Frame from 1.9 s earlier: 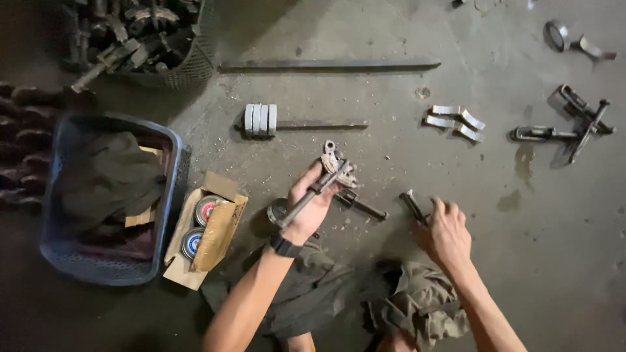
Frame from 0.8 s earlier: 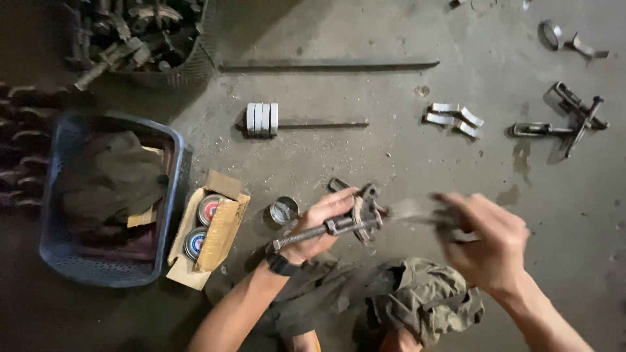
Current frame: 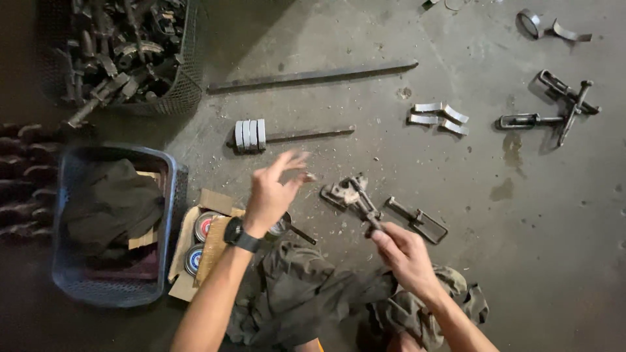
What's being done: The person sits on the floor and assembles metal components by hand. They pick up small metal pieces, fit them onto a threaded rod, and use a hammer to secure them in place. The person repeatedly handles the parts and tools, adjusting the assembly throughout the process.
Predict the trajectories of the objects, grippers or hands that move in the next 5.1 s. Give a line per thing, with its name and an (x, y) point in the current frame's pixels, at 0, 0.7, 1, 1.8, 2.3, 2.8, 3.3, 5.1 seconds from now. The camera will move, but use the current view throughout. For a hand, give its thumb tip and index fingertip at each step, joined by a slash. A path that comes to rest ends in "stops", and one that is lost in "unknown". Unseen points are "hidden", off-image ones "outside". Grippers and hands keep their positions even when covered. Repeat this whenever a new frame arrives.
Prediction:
screw clamp with brake shoe assembly: (360, 202) (351, 202) (292, 184) (352, 254) (355, 225) (365, 171) (331, 183) hidden
bolt clamp with narrow loop: (337, 200) (330, 196) (328, 195) (358, 292) (375, 264) (380, 193) (380, 207) (339, 231)
left hand: (305, 174)/(298, 149) (335, 193)/(337, 183) (305, 194)/(294, 179) (341, 262)/(344, 243) (361, 228)/(349, 211) (373, 174)/(360, 172) (315, 187)/(312, 151) (245, 104)/(231, 118)
right hand: (376, 233)/(373, 242) (377, 224)/(368, 220) (339, 201)/(349, 185) (375, 317)/(343, 298) (384, 283)/(371, 264) (382, 176)/(381, 170) (370, 217)/(374, 189) (400, 209)/(401, 198)

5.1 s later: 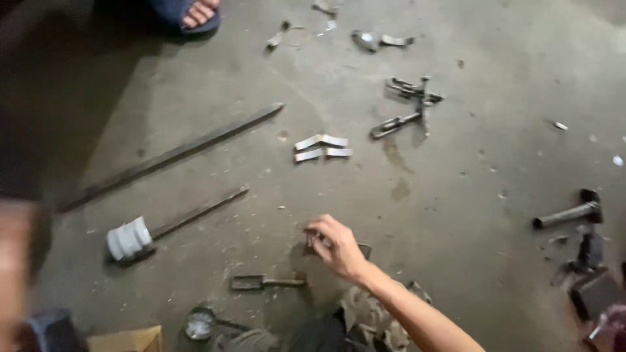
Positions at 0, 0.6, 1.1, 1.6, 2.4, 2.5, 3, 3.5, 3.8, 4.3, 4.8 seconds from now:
dark hex-bolt screw clamp: (424, 106) (390, 67) (353, 132) (213, 273) outside outside outside (185, 329) outside outside (219, 308)
curved silver brake shoe: (143, 233) (143, 233) (143, 233) (143, 233) (134, 239) (133, 232) (188, 333) (212, 312) (212, 328) (222, 311) (232, 301)
left hand: (86, 223)/(75, 247) (259, 262)/(257, 221) (277, 252)/(265, 229) (238, 282)/(252, 269) outside outside outside/(113, 319) (206, 317)/(201, 293) (187, 308)/(204, 286) (208, 316)/(214, 282) (218, 311)/(227, 279)
right hand: (316, 236)/(312, 227) (368, 82)/(388, 79) (362, 127)/(351, 127) (237, 227)/(225, 205) (144, 254)/(156, 245) (152, 242)/(159, 239) (226, 341)/(225, 324) (217, 296)/(197, 267) (198, 332)/(180, 319) outside/(179, 326) (282, 172)/(271, 140)

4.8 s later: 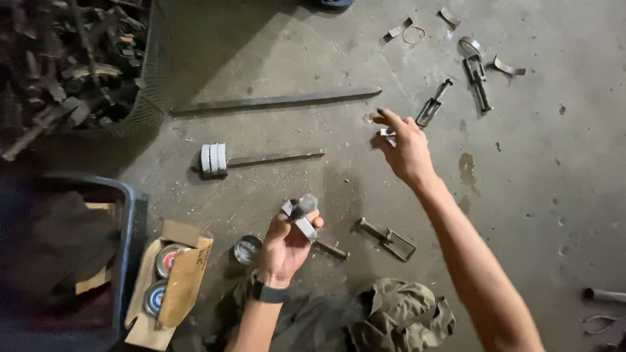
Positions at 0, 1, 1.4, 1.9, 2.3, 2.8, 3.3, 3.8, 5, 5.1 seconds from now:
dark hex-bolt screw clamp: (304, 209) (313, 208) (341, 239) (352, 249) (326, 213) (293, 209) (265, 214) (245, 260) (307, 219) (318, 224)
curved silver brake shoe: (300, 221) (285, 228) (292, 237) (304, 242) (316, 228) (299, 230) hidden hidden (284, 237) (289, 237)
curved pale brake lining strip: (389, 140) (353, 218) (351, 229) (338, 213) (338, 208) (302, 224) hidden hidden hidden hidden
curved dark steel strip: (508, 67) (508, 67) (508, 67) (508, 67) (508, 67) (508, 67) (508, 67) (536, 81) (298, 251) (283, 230)
left hand: (285, 224)/(298, 206) (265, 235)/(283, 211) (282, 248)/(291, 220) (300, 251)/(304, 233) (293, 212)/(313, 206) (271, 221)/(292, 201) (240, 223)/(252, 214) (226, 259)/(240, 254) (266, 244)/(283, 234) (274, 244)/(291, 231)
right hand: (373, 142)/(376, 110) (354, 258)/(366, 244) (333, 259)/(342, 236) (333, 253)/(341, 241) (317, 219)/(320, 190) (337, 212)/(344, 189) (527, 134)/(516, 121) (540, 94)/(543, 92) (302, 267)/(314, 249) (302, 262)/(313, 244)

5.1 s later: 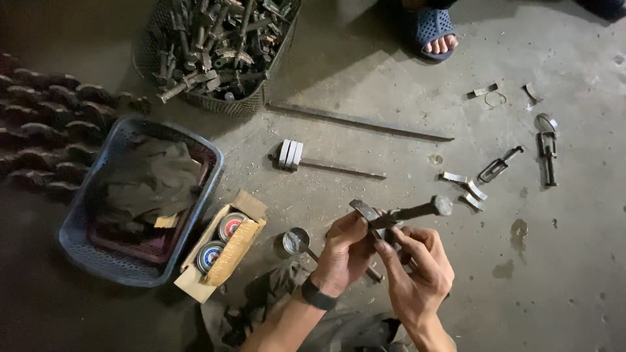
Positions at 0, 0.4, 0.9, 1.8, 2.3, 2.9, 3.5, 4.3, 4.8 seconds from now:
dark hex-bolt screw clamp: (401, 214) (408, 215) (410, 229) (418, 238) (417, 237) (410, 236) (409, 247) (418, 252) (411, 238)
curved silver brake shoe: (370, 220) (378, 233) (378, 229) (377, 230) (377, 232) (359, 222) (371, 229) (401, 222) (400, 215)
curved pale brake lining strip: hidden (384, 238) hidden hidden hidden hidden hidden hidden (394, 223)
curved dark steel strip: (368, 212) (370, 213) (370, 211) (370, 215) (371, 219) (362, 216) (377, 225) (409, 215) (419, 219)
left hand: (359, 220)/(374, 215) (361, 219)/(378, 217) (366, 222)/(380, 217) (370, 227)/(381, 215) (373, 233)/(383, 216) (370, 228)/(374, 221) (385, 240)/(384, 232) (391, 237)/(405, 207) (396, 227)/(399, 180)
right hand: (381, 241)/(396, 228) (413, 223)/(424, 191) (407, 233)/(428, 212) (410, 249)/(430, 237) (417, 234)/(412, 221) (438, 255)/(445, 233) (423, 263)/(431, 264) (426, 265)/(429, 269) (428, 257)/(422, 284)

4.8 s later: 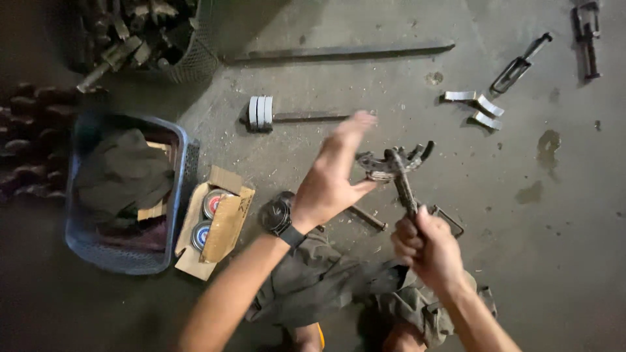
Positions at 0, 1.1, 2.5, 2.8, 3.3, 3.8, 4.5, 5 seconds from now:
bolt clamp with wide rectangular loop: (445, 221) (592, 295) (536, 283) (579, 282) (426, 241) (411, 249) (496, 290) (417, 245)
dark hex-bolt screw clamp: (404, 188) (322, 218) (340, 249) (361, 241) (383, 221) (376, 234) (374, 238) (390, 228)
curved silver brake shoe: (389, 162) (370, 203) (393, 227) (387, 199) (376, 192) (379, 204) (366, 207) (371, 213)
curved pale brake lining strip: (383, 173) (358, 206) (381, 232) (381, 205) (367, 199) hidden hidden hidden
curved dark steel strip: (409, 165) (356, 220) (380, 247) (386, 219) (391, 202) (391, 201) (374, 201) (380, 205)
left hand: (378, 180)/(370, 124) (345, 182)/(369, 194) (371, 216)/(400, 218) (375, 203)/(389, 194) (357, 206)/(337, 143) (357, 208)/(370, 193) (354, 226)/(357, 200) (360, 229)/(362, 204)
right hand: (425, 207)/(420, 237) (492, 232)/(507, 215) (471, 259)/(461, 222) (500, 267)/(495, 254) (391, 255)/(386, 254) (386, 264)/(383, 260) (460, 266)/(470, 252) (411, 261)/(416, 226)

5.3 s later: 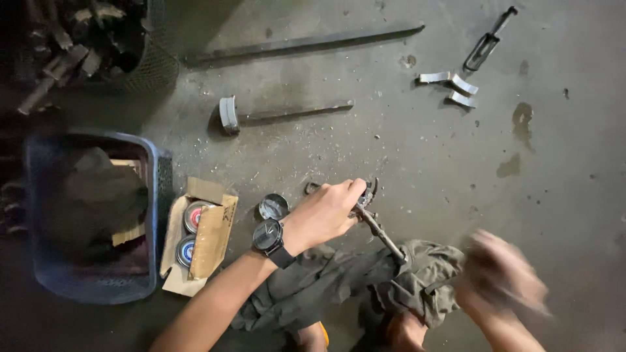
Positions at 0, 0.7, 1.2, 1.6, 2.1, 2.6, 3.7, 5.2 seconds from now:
bolt clamp with wide rectangular loop: (494, 279) (422, 197) stops
bolt clamp with narrow loop: (315, 189) (339, 195) (346, 187) (429, 250) (414, 214) (413, 282) (371, 302) (399, 250)
dark hex-bolt screw clamp: (377, 229) (299, 187) (318, 180) (352, 223) (349, 244) (354, 234) (357, 250) (355, 202)
curved silver brake shoe: (365, 196) (290, 169) (303, 166) (346, 198) (346, 218) (350, 211) (360, 231) (342, 171)
curved dark steel strip: (374, 191) (289, 159) (303, 158) (352, 193) (353, 214) (356, 208) (367, 227) (347, 165)
left hand: (357, 215)/(355, 192) (313, 184)/(303, 171) (321, 184)/(313, 173) (342, 222)/(336, 208) (335, 242)/(334, 226) (342, 238)/(339, 216) (342, 255)/(348, 234) (348, 178)/(342, 181)
right hand: (445, 244)/(450, 225) (363, 208)/(362, 199) (336, 190)/(339, 182) (434, 254)/(407, 223) (400, 228)/(409, 226) (421, 287)/(387, 259) (383, 318)/(351, 289) (392, 271)/(381, 226)

